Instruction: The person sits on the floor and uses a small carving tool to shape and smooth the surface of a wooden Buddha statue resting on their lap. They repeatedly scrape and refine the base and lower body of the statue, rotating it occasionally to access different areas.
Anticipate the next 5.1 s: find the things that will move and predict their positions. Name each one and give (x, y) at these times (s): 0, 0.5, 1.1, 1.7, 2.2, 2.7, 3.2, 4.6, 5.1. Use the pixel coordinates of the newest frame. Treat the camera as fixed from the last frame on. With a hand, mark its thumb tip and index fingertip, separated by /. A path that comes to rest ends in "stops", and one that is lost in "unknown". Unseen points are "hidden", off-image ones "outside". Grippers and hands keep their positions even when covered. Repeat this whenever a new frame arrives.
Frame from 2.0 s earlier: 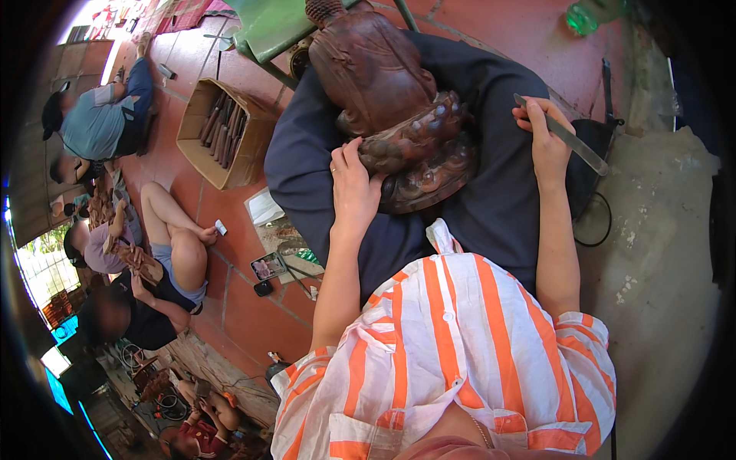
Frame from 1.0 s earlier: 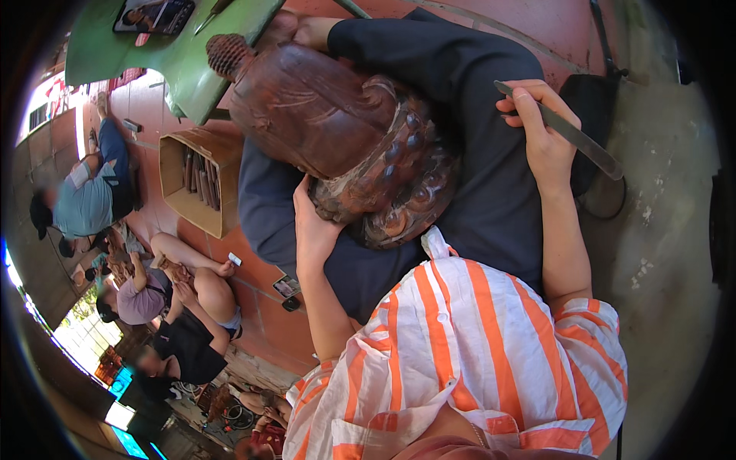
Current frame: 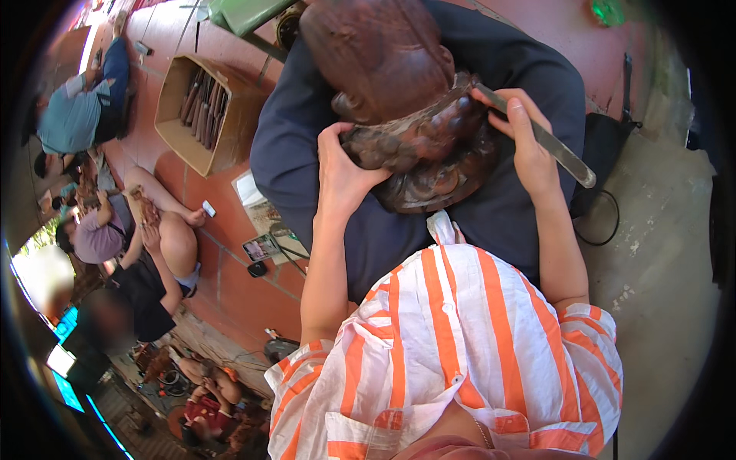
dark wooden Buddha statue: (403, 98) (413, 99) (411, 98) (408, 90) (408, 90) (408, 90) (408, 90) (408, 90) (409, 81)
shiny flat metal scraper: (536, 133) (544, 119) (543, 102) (469, 233) (402, 212) (294, 204) hidden hidden hidden
dark tapered metal scraper: hidden hidden hidden hidden hidden hidden hidden (547, 177) (509, 187)
left hand: (389, 168)/(346, 125) (403, 164)/(363, 121) (406, 163)/(364, 125) (391, 228)/(384, 215) (365, 219)/(361, 216) (307, 209)/(306, 211) (316, 209)/(309, 209) (478, 218)/(475, 180) (436, 140)/(398, 106)
right hand: (514, 96)/(491, 92) (527, 87)/(496, 73) (529, 73)/(496, 65) (425, 227)/(430, 231) (431, 230)/(438, 214) (544, 58)/(549, 42) (479, 51)/(497, 15) (522, 153)/(521, 137) (487, 165)/(486, 155)

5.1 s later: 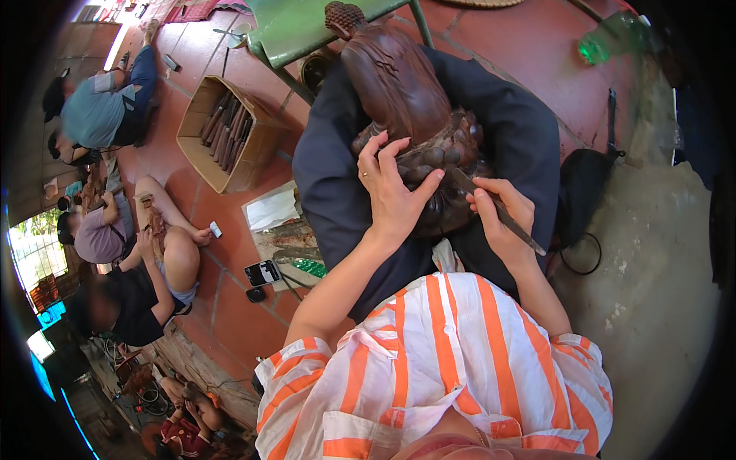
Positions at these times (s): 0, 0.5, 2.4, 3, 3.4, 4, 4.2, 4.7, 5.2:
dark tapered metal scraper: (497, 209) (498, 208) (504, 198) (503, 197) (490, 201) (498, 197) (504, 193) (492, 199) (506, 193)
left hand: (434, 172)/(404, 140) (428, 188)/(408, 145) (430, 188)/(420, 145) stops
right hand: (478, 191)/(477, 183) (473, 186)/(470, 180) (464, 181)/(460, 176) (463, 183)/(459, 178) (460, 182)/(457, 176) (464, 181)/(458, 177) (464, 179)/(457, 176) (461, 184)/(457, 180) (469, 179)/(462, 177)

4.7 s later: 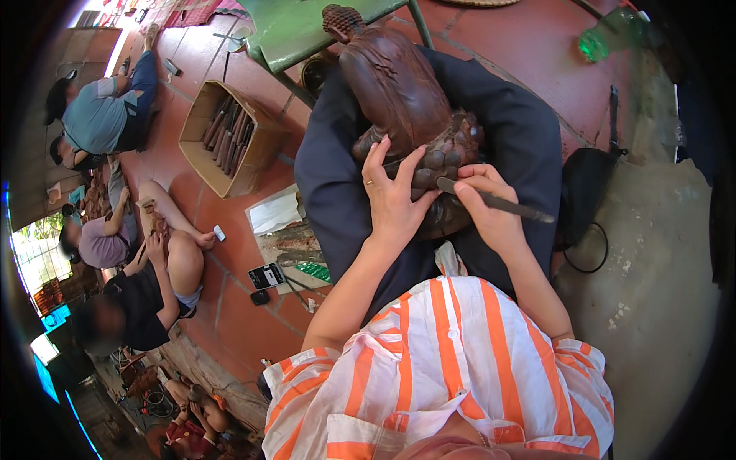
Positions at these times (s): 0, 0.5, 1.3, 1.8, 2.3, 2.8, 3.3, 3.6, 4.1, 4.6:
dark tapered metal scraper: (495, 201) (509, 195) (506, 196) (501, 198) (513, 195) (494, 223) (462, 232) (463, 233) (467, 215) (468, 215)
left hand: (433, 192)/(422, 149) (431, 189)/(421, 148) (430, 191)/(422, 149) (431, 192)/(421, 149) (433, 192)/(421, 148) (520, 308)/(537, 275) (506, 294)/(493, 281) (501, 289)/(491, 281) (506, 281)/(492, 278) (505, 281)/(490, 281)
right hand: (463, 186)/(458, 183) (471, 182)/(464, 179) (459, 184)/(457, 179) (460, 184)/(456, 179) (471, 178)/(468, 177) (466, 204)/(474, 186) (443, 216)/(448, 197) (444, 214)/(450, 196) stops

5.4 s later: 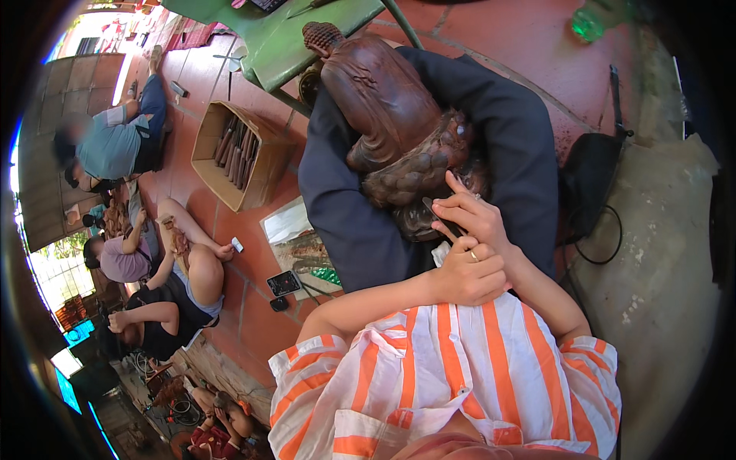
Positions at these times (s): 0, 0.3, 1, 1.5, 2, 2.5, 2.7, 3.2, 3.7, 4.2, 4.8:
dark tapered metal scraper: (455, 229) (456, 228) (456, 233) (464, 215) (455, 227) (464, 213) (456, 225) (462, 213) (454, 231) (461, 213) (456, 216)
right hand: (439, 216)/(439, 201) (440, 214)/(441, 198) (439, 216)/(441, 199) (443, 201)/(448, 184) (439, 213)/(441, 195) (442, 207)/(445, 187) (440, 213)/(441, 194) (441, 206)/(446, 188) (441, 216)/(440, 201) (444, 207)/(446, 185) (444, 211)/(440, 194)

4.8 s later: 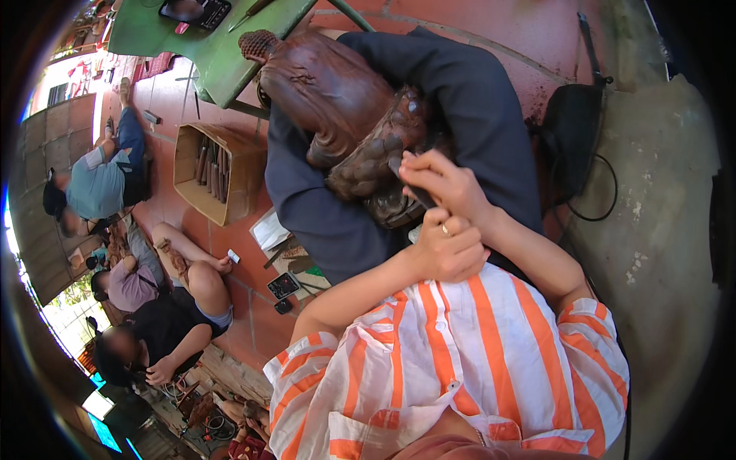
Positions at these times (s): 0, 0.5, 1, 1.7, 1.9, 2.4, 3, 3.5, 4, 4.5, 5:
dark tapered metal scraper: (424, 199) (483, 191) (462, 164) (462, 158) (464, 149) (456, 154) (457, 153) (459, 149) (455, 151) (461, 144) (460, 144)
left hand: (482, 253)/(467, 254) (422, 206)/(397, 175) (399, 183)/(354, 143) (407, 174)/(372, 139) (409, 176)/(371, 136) (401, 176)/(371, 137) (401, 177)/(372, 138) unknown
right hand: (412, 195)/(403, 179) (447, 180)/(440, 166) (420, 169)/(417, 163) (422, 166)/(421, 161) (424, 161)/(426, 159) (417, 162)/(421, 156) (416, 163)/(420, 156) (417, 158)/(422, 158) stops

